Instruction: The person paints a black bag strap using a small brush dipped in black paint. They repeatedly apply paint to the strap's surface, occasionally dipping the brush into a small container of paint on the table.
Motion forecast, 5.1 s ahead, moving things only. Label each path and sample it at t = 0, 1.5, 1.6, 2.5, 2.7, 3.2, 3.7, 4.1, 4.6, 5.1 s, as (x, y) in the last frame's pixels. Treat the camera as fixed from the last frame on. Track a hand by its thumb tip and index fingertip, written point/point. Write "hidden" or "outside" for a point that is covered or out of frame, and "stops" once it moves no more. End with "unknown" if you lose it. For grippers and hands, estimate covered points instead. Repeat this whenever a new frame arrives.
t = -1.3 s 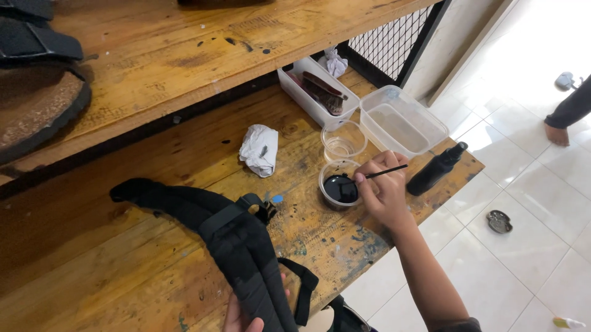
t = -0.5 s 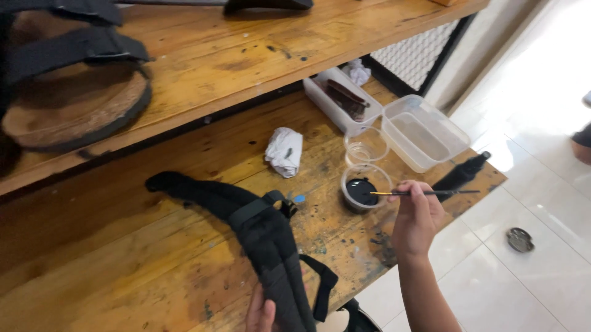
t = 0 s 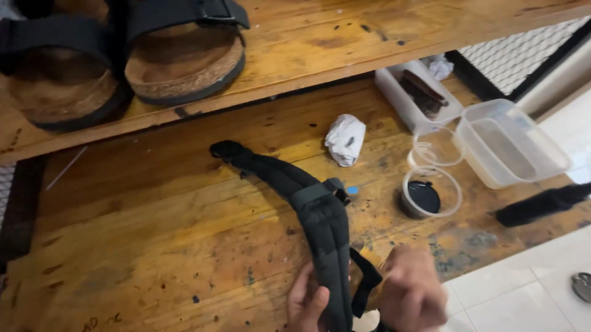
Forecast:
small black paintbrush: (406, 281) (356, 290) (354, 287) (359, 290) (356, 284) (360, 287) (355, 298) (352, 296) (353, 297) (378, 284)
right hand: (414, 297)/(397, 286) (352, 295)/(355, 292) (351, 294)/(354, 287) (365, 296)/(363, 288) (368, 297)/(356, 284) (368, 293)/(362, 286) (355, 298)/(358, 301) (351, 295)/(351, 299) (351, 299)/(352, 297) (386, 289)/(364, 279)

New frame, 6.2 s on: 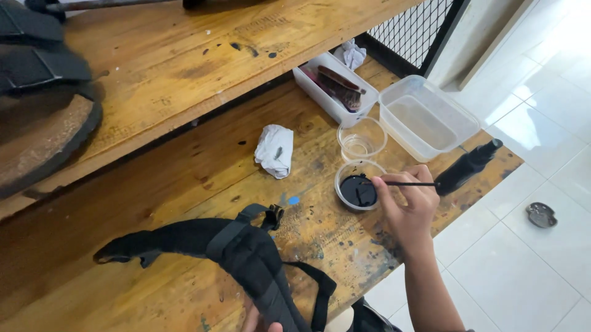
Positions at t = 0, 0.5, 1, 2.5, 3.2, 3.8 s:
black padded bag strap: hidden hidden (244, 257) (228, 259) (230, 258) (222, 261)
small black paintbrush: (399, 184) (384, 185) (410, 195) outside stops
right hand: (374, 177)/(380, 180) (366, 179)/(370, 183) (384, 181)/(386, 191) outside outside outside

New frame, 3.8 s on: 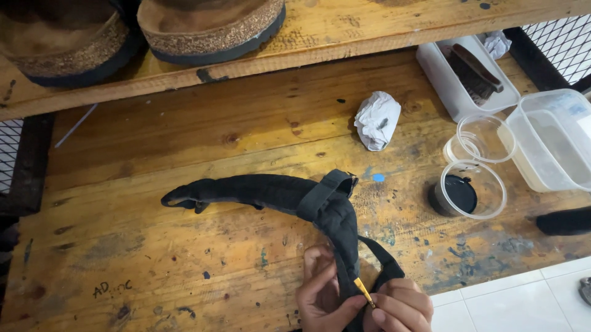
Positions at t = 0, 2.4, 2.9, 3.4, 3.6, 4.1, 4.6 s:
black padded bag strap: (330, 208) hidden hidden (309, 215) (322, 210) stops
small black paintbrush: (377, 310) (550, 203) (521, 196) (561, 225) (512, 282) (383, 311) (383, 305)
right hand: (375, 311)/(378, 309) (519, 184)/(511, 191) (500, 184)/(496, 188) (540, 199)/(530, 207) (522, 282)/(495, 272) (379, 310)/(384, 306) (394, 314)/(381, 299)

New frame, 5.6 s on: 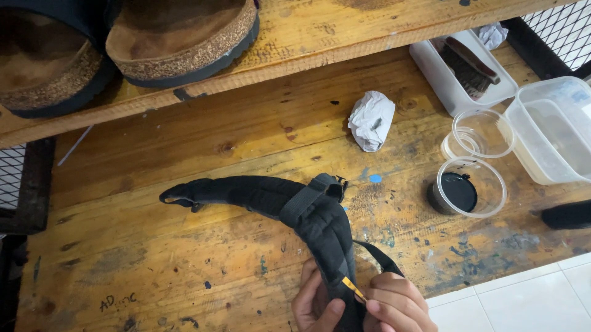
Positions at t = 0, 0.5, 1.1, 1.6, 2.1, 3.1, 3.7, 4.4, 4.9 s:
black padded bag strap: (316, 214) (315, 214) (304, 220) (305, 215) (308, 215) (322, 213) stops
small black paintbrush: (371, 306) (374, 307) (551, 277) (519, 199) (534, 203) (378, 312) (375, 309) (381, 305) (385, 304)
left hand: (339, 301)/(335, 268) (339, 297)/(341, 266) (336, 305)/(314, 269) (339, 293)/(317, 251) (341, 294)/(318, 251) (343, 300)/(338, 264) (343, 300)/(336, 264) (345, 301)/(337, 265) (344, 298)/(338, 261)
right hand: (383, 322)/(371, 301) (387, 317)/(373, 301) (521, 240)/(508, 251) (489, 186)/(494, 189) (503, 186)/(504, 191) (388, 328)/(377, 307) (385, 327)/(374, 306) (393, 322)/(379, 302) (396, 319)/(381, 301)

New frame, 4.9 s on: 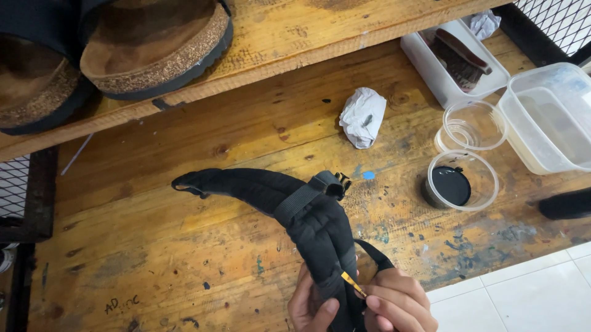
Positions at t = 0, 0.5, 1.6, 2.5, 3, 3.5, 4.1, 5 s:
small black paintbrush: (371, 302) (370, 307) (369, 311) (508, 194) (497, 188) (509, 194) (381, 313) (363, 310)
right hand: (381, 316)/(369, 298) (380, 320)/(369, 303) (376, 323)/(366, 304) (483, 176)/(477, 183) (474, 173)/(469, 181) (486, 175)/(479, 182) (381, 320)/(379, 307) (366, 321)/(358, 304)

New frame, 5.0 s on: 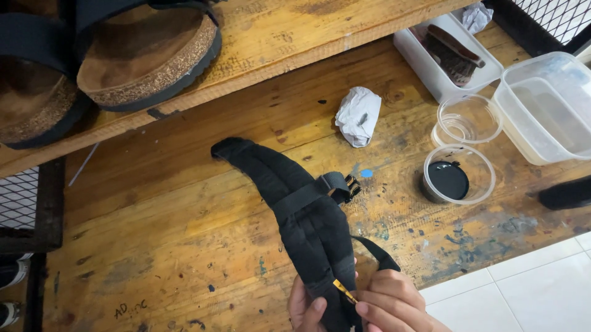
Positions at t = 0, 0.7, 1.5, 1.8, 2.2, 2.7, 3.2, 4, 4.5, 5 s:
black padded bag strap: (307, 214) (308, 214) (306, 213) (306, 213) (305, 214) (305, 214) (306, 215) (306, 215) (312, 216) (319, 222)
small black paintbrush: (361, 307) (358, 300) (363, 299) (365, 301) (364, 293) (364, 296) (369, 306) (366, 303) (512, 306) (425, 331)
left hand: (320, 298)/(321, 262) (320, 301)/(314, 263) (319, 300)/(313, 262) (318, 298)/(322, 261) (318, 298)/(326, 262) (318, 299)/(317, 260) (322, 300)/(318, 263) (319, 300)/(312, 262) (335, 297)/(318, 264) (342, 292)/(324, 265)
right hand: (365, 318)/(357, 301) (365, 319)/(352, 298) (377, 315)/(363, 295) (375, 318)/(364, 298) (373, 311)/(360, 291) (378, 307)/(360, 294) (383, 321)/(365, 301) (379, 318)/(363, 299) (493, 277)/(478, 276) outside/(415, 322)

